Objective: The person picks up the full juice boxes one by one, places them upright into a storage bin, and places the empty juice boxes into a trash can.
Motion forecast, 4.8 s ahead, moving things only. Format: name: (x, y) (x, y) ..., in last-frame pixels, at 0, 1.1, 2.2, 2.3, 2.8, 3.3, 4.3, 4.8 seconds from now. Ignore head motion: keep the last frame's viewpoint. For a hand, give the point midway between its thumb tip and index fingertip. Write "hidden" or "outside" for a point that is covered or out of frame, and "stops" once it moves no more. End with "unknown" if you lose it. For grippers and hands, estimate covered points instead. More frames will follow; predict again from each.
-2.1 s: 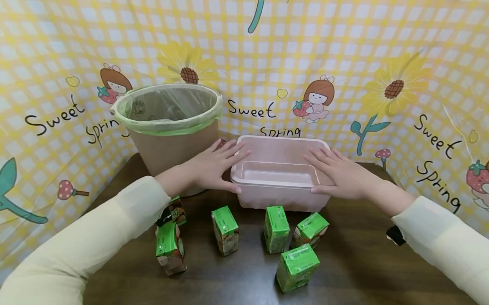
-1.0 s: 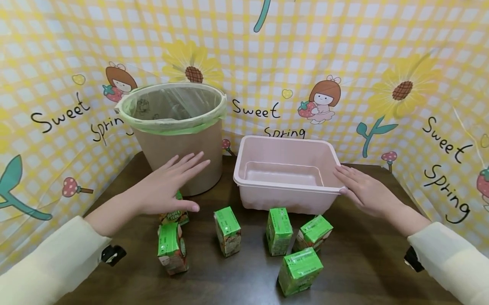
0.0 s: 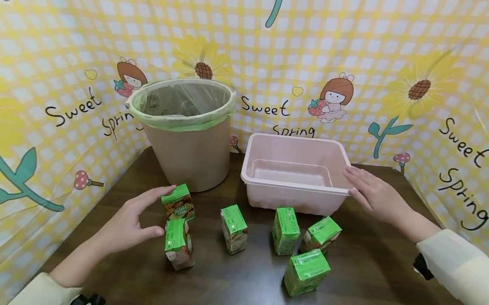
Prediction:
green juice box: (179, 245) (179, 245) (181, 244) (181, 244) (184, 238) (188, 228) (207, 196) (230, 171)
left hand: (165, 209) (173, 234) (176, 232) (176, 231) (178, 225) (182, 213) (203, 181) (226, 152)

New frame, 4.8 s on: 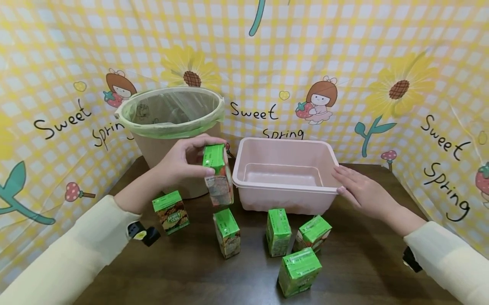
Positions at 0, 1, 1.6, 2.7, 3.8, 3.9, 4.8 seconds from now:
green juice box: (218, 175) (280, 152) (300, 157) (313, 166) (319, 174) stops
left hand: (214, 156) (277, 136) (297, 142) (309, 155) (315, 172) (315, 173) (311, 174)

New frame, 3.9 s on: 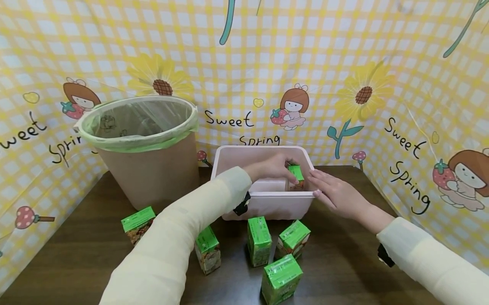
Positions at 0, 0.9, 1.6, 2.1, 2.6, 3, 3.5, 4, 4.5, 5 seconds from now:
left hand: (292, 178) (289, 179) (288, 179) (287, 181) (286, 178) (284, 171) (279, 163) (272, 156) (250, 153) (228, 165)

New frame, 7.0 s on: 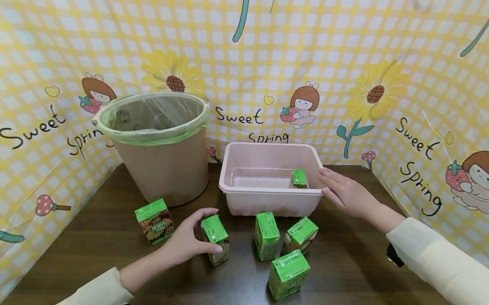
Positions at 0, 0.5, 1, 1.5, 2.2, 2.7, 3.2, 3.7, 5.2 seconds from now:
green juice box: (215, 241) (217, 241) (216, 240) (216, 241) (213, 226) (217, 205) (224, 176) (240, 160) (281, 165)
left hand: (213, 226) (217, 226) (217, 226) (217, 227) (215, 211) (216, 190) (224, 161) (240, 142) (283, 152)

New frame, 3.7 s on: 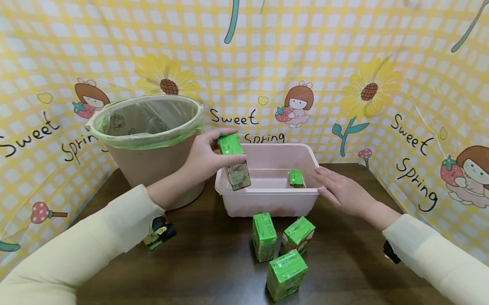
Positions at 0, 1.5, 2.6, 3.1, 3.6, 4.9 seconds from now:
green juice box: (234, 161) (277, 165) (281, 173) (281, 175) stops
left hand: (234, 144) (278, 152) (279, 168) (279, 172) (279, 175) (278, 170)

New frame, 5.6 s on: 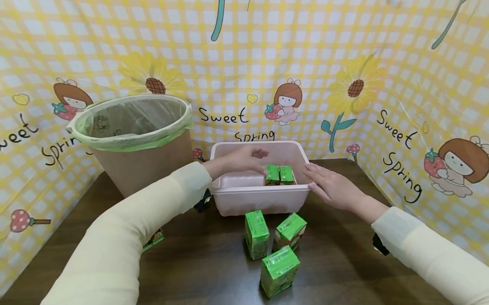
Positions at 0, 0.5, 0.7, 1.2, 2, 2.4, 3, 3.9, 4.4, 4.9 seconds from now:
green juice box: (153, 240) (153, 240) (153, 240) (153, 240) (153, 240) (153, 240) (153, 240) (127, 232) stops
left hand: (261, 162) (242, 156) (232, 156) (205, 162) (147, 189) (131, 201) (132, 216) (136, 218) unknown

